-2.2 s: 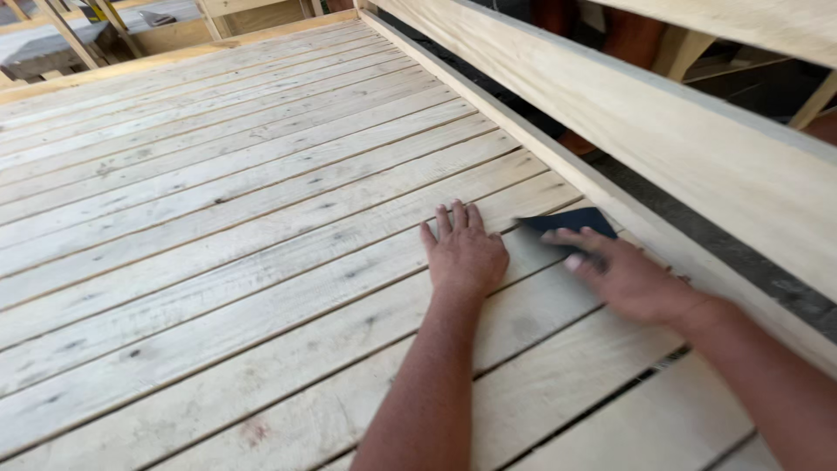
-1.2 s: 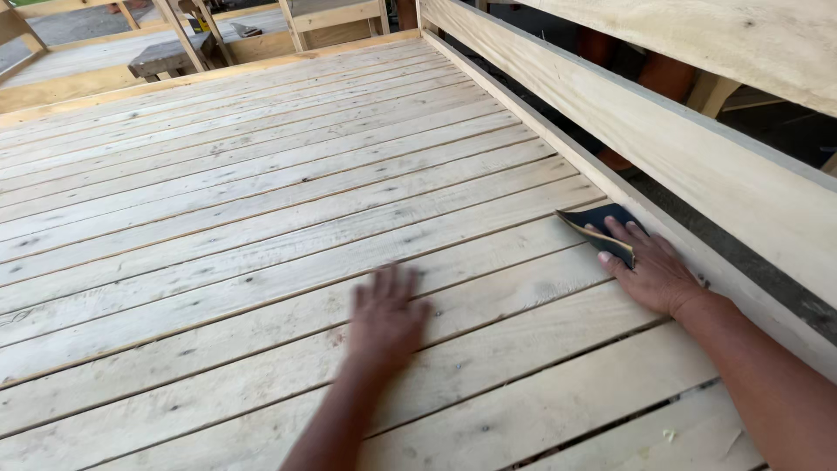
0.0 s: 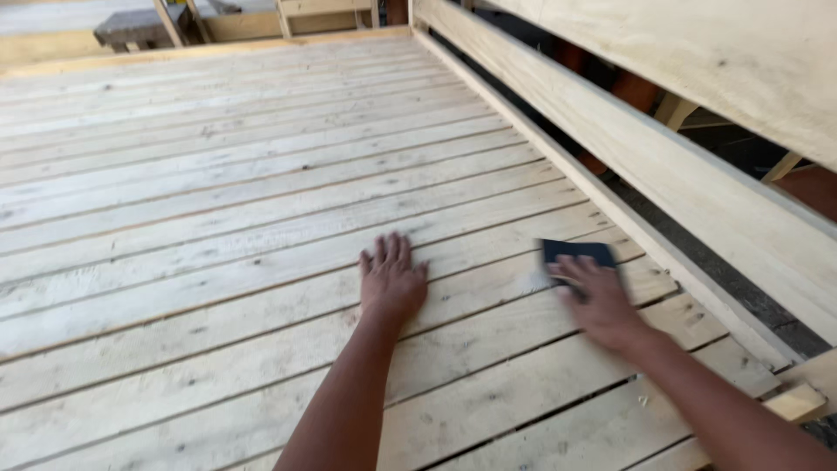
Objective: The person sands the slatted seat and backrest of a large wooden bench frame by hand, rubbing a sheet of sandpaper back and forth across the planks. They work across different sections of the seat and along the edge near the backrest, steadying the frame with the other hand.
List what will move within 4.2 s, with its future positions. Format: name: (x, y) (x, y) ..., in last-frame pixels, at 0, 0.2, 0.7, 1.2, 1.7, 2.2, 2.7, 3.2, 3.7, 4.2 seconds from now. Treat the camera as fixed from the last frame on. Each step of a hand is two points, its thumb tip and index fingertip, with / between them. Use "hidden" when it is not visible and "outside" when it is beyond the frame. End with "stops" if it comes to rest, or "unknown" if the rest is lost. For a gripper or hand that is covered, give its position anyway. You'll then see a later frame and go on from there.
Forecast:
dark sandpaper sheet: (579, 262) (480, 291) (483, 289) (479, 284) (483, 311) (507, 291) (614, 259) (591, 237) (584, 230) (557, 242)
left hand: (423, 262)/(402, 232) (429, 256)/(415, 228) (425, 246)/(416, 228) (427, 254)/(418, 228) (430, 253)/(420, 225) (432, 250)/(420, 222) (484, 250)/(467, 220) (488, 250)/(473, 219) (485, 251)/(470, 220) (480, 251)/(468, 220)
right hand: (558, 288)/(552, 261) (485, 335)/(470, 308) (491, 331)/(475, 301) (484, 322)/(467, 295) (488, 358)/(466, 330) (515, 331)/(497, 304) (607, 289)/(587, 259) (585, 263)/(568, 246) (573, 257)/(558, 234) (548, 274)/(530, 250)

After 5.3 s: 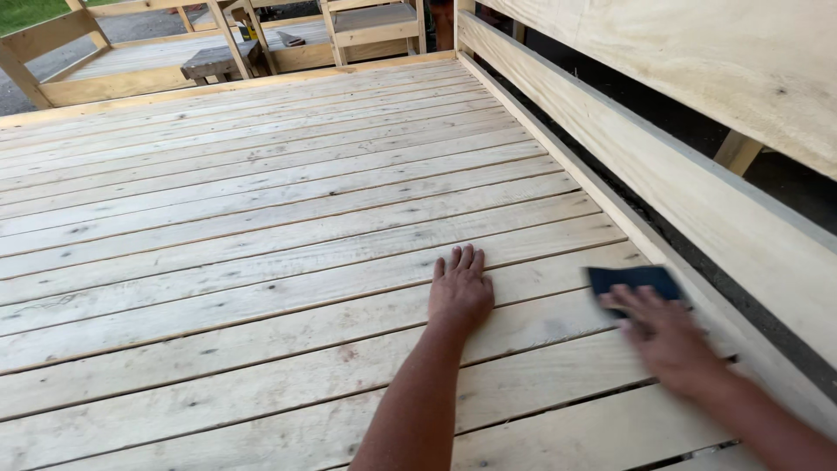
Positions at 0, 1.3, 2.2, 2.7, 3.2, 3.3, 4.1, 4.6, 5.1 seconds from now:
dark sandpaper sheet: (636, 289) (449, 333) (686, 339) (682, 330) (685, 319) (574, 312) (647, 322) (697, 343) (490, 342)
left hand: (485, 275)/(477, 246) (376, 303)/(357, 271) (384, 300)/(362, 270) (446, 309)/(432, 275) (448, 307)/(433, 274) (449, 306)/(434, 273) (446, 309)/(430, 275) (469, 305)/(451, 271) (429, 270)/(432, 248)
right hand: (612, 321)/(596, 289) (439, 378)/(428, 339) (634, 353)/(639, 315) (626, 347)/(627, 304) (639, 333)/(640, 298) (551, 348)/(540, 311) (621, 345)/(621, 302) (672, 372)/(658, 333) (508, 388)/(487, 349)

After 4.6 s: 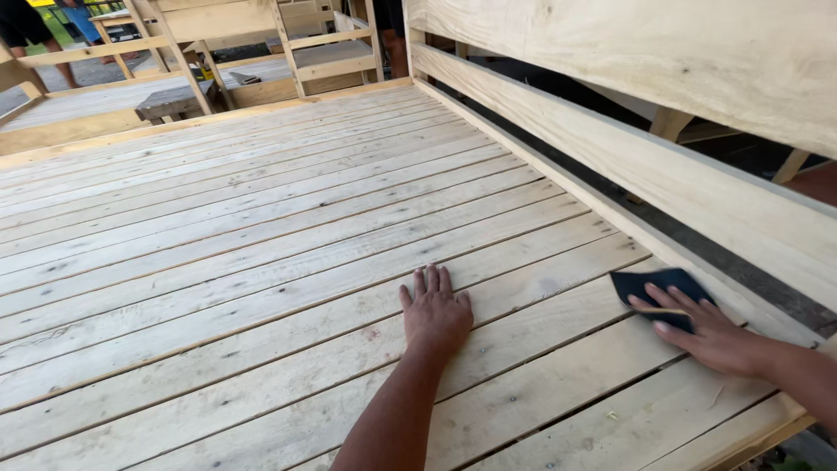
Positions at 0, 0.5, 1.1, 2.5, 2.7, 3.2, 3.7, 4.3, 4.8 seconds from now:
dark sandpaper sheet: (660, 296) (485, 325) (570, 278) (361, 296) (426, 274) (376, 289) (365, 296) (384, 292) (400, 294)
left hand: (462, 292)/(441, 265) (424, 263)/(422, 245) (456, 338)/(435, 300) (305, 326)/(287, 299) stops
right hand: (645, 324)/(627, 296) (508, 364)/(483, 333) (546, 299)/(541, 266) (338, 334)/(338, 301) (403, 298)/(399, 267) (357, 324)/(350, 299) (350, 323)/(345, 295) (363, 327)/(359, 296) (380, 332)/(374, 299)

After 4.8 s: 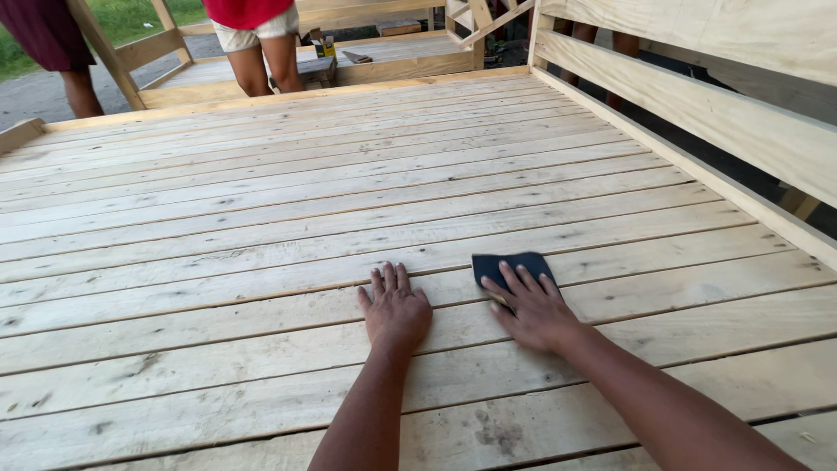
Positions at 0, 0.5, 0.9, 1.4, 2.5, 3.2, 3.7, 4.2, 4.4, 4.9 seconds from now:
dark sandpaper sheet: (513, 277) (481, 273) (501, 297) (508, 269) (585, 306) (540, 357) (502, 348) (480, 345) (491, 286) (596, 348)
left hand: (416, 289)/(397, 262) (420, 291)/(401, 264) (436, 255)/(426, 233) (491, 293)/(503, 262) (608, 343)/(615, 308) (555, 404)/(564, 356) (527, 385)/(530, 348) (496, 378)/(500, 343) (513, 313)/(516, 279) (608, 391)/(623, 356)
right hand: (490, 310)/(484, 278) (461, 308)/(456, 277) (514, 291)/(501, 293) (634, 266)/(631, 248) (668, 300)/(674, 282) (650, 315)/(658, 284) (649, 317)/(657, 287) (653, 320)/(658, 292) (652, 319)/(658, 291) (674, 290)/(658, 279)

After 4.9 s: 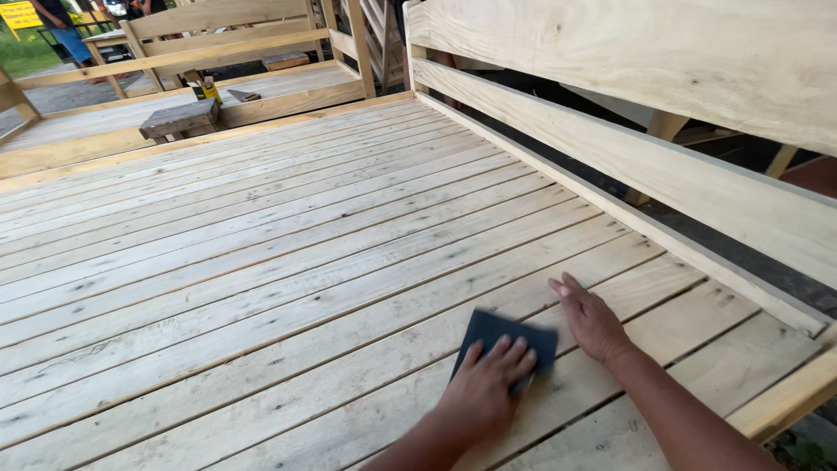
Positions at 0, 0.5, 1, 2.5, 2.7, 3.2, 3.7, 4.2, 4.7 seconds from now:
dark sandpaper sheet: (505, 351) (564, 354) (669, 351) (660, 372) (696, 351) (614, 403) (617, 402) (588, 413) (602, 412)
left hand: (521, 389)/(528, 352) (583, 397)/(594, 361) (696, 396)/(715, 373) (677, 425)/(701, 402) (717, 399)/(742, 377) (609, 464)/(647, 440) (626, 465)/(658, 437) outside/(626, 452) outside/(639, 442)
right hand: (557, 283)/(545, 274) (717, 274)/(698, 282) (792, 284)/(752, 283) (825, 287)/(759, 282) (786, 284)/(734, 287) (729, 287)/(691, 304) (681, 310)/(660, 307) (688, 305)/(666, 304) (688, 307)/(669, 302)

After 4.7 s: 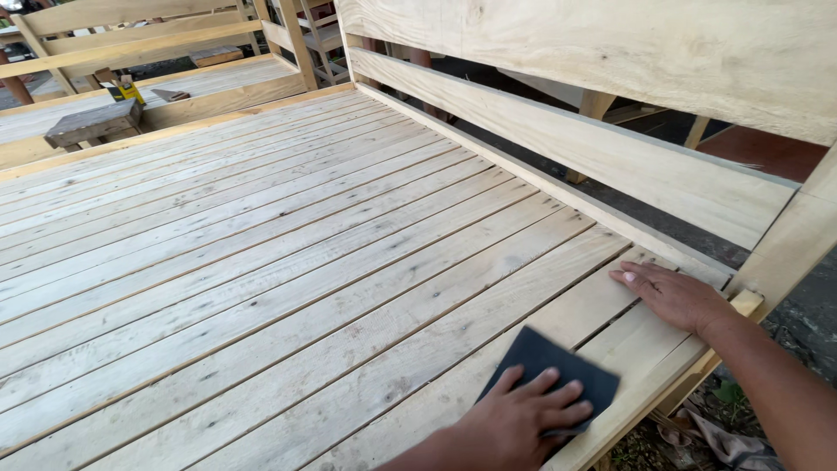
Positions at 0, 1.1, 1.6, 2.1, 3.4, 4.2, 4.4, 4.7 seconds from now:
dark sandpaper sheet: (549, 382) (500, 341) (357, 312) (223, 345) (186, 382) (380, 294) (220, 366) (365, 300)
left hand: (558, 440)/(584, 406) (508, 392)/(532, 355) (383, 337)/(390, 308) (278, 355)/(266, 320) (239, 358)/(201, 343) (412, 292)/(398, 275) (270, 360)/(246, 331) (389, 298)/(376, 280)
right hand: (622, 274)/(607, 271) (581, 274)/(587, 249) (444, 400)/(425, 347) (429, 341)/(425, 297) (384, 281)/(384, 263) (408, 244)/(392, 235) (389, 255)/(376, 247) (394, 249)/(377, 242)

